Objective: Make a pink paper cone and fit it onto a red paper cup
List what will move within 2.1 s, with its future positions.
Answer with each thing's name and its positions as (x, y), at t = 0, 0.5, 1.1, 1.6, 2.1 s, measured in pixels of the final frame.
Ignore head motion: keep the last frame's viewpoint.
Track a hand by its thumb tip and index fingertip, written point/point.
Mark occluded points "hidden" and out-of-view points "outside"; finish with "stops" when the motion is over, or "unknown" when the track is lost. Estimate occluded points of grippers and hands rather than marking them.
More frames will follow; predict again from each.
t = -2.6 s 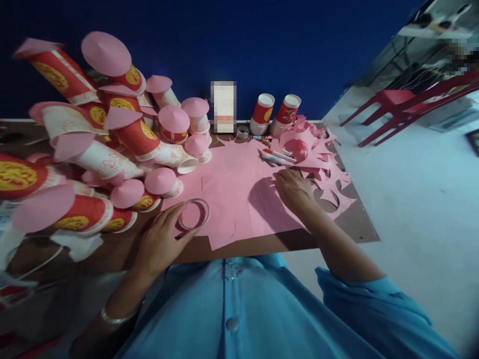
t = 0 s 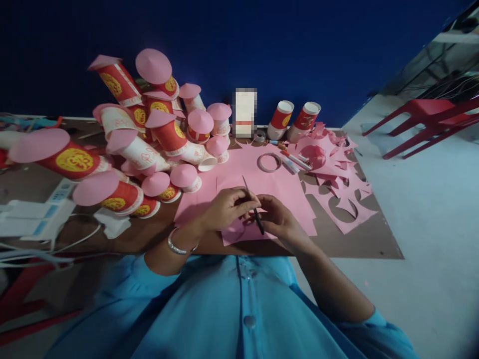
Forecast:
black-handled scissors: (254, 207) (285, 195) (302, 201) (285, 204) (273, 201)
pink paper sheet: (254, 199) (253, 205) (260, 204) (256, 207) (262, 219)
left hand: (262, 202)/(257, 206) (233, 193)/(229, 174) (244, 181)/(239, 177) (241, 176)/(233, 166) (255, 212)/(251, 197)
right hand: (256, 219)/(253, 201) (279, 203)/(274, 192) (289, 208)/(289, 198) (276, 209)/(273, 201) (264, 205)/(261, 201)

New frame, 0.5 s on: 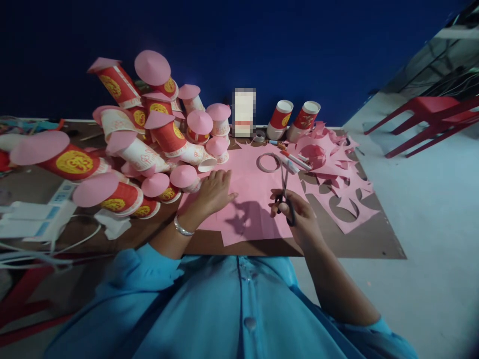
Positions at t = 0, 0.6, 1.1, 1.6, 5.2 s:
black-handled scissors: (284, 194) (301, 201) (284, 204) (272, 201) (261, 206)
pink paper sheet: (253, 205) (259, 204) (255, 207) (262, 219) (266, 179)
left hand: (233, 193)/(229, 174) (243, 181)/(238, 177) (240, 176)/(232, 166) (254, 212)/(250, 197) (248, 182)/(241, 181)
right hand: (278, 203)/(273, 192) (289, 208)/(288, 198) (276, 209)/(273, 201) (263, 205)/(261, 201) (255, 208)/(252, 214)

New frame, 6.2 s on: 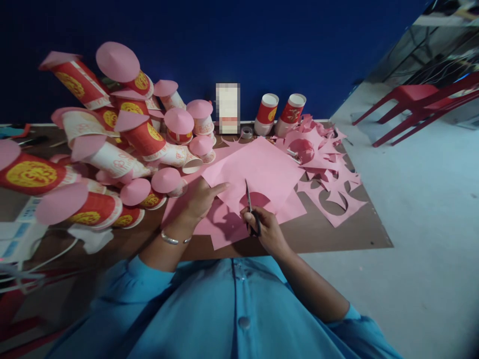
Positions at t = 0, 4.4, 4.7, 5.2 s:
pink paper sheet: (255, 179) hidden (264, 186) (265, 187)
right hand: (244, 211)/(243, 219) (252, 222)/(249, 226) stops

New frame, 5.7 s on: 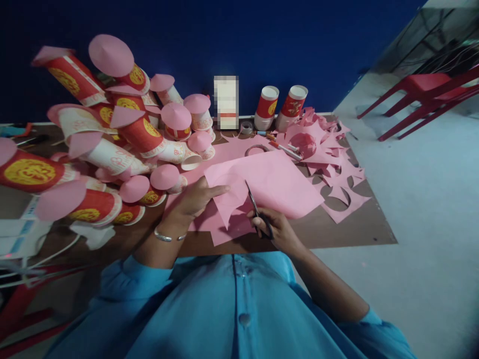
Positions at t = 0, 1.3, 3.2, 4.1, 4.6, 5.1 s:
pink paper sheet: (265, 185) (265, 187) (266, 192) (265, 198) (265, 199) (264, 203)
left hand: (236, 192)/(218, 184) (238, 186)/(221, 181) (237, 193)/(225, 188) (234, 181)/(213, 185) (236, 183)/(224, 188) (236, 186)/(222, 191)

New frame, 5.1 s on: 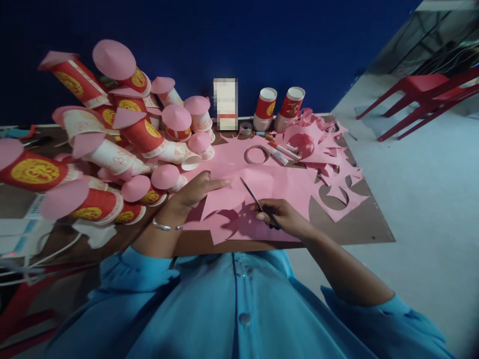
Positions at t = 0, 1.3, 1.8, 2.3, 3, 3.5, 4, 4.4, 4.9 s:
black-handled scissors: (259, 204) (258, 202) (258, 202) (258, 202) (256, 201) (253, 199) (251, 198) stops
pink paper sheet: (262, 201) (256, 211) (254, 216) (253, 220) (253, 225) (252, 225) (251, 225) (250, 225) (254, 233)
left hand: (235, 185)/(221, 190) (231, 184)/(211, 182) (231, 180)/(215, 183) unknown
right hand: (255, 216)/(251, 216) (255, 212)/(255, 216) (254, 216)/(253, 215) (254, 214)/(256, 216) (252, 219)/(251, 214) (251, 216)/(253, 213) (249, 214)/(251, 212) stops

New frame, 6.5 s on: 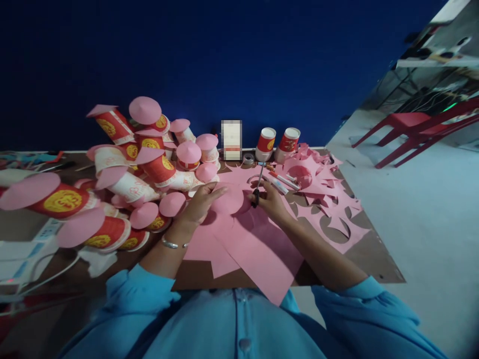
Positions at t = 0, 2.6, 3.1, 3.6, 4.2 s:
black-handled scissors: (257, 188) (242, 224) stops
pink paper circle: (228, 198) (234, 200) (233, 199) (232, 198) (239, 201)
left hand: (232, 189)/(225, 194) (233, 202)/(224, 215) unknown
right hand: (247, 195)/(251, 186) (231, 231)/(234, 223) (234, 230)/(231, 220) (230, 230)/(236, 221) (239, 223)/(238, 221)

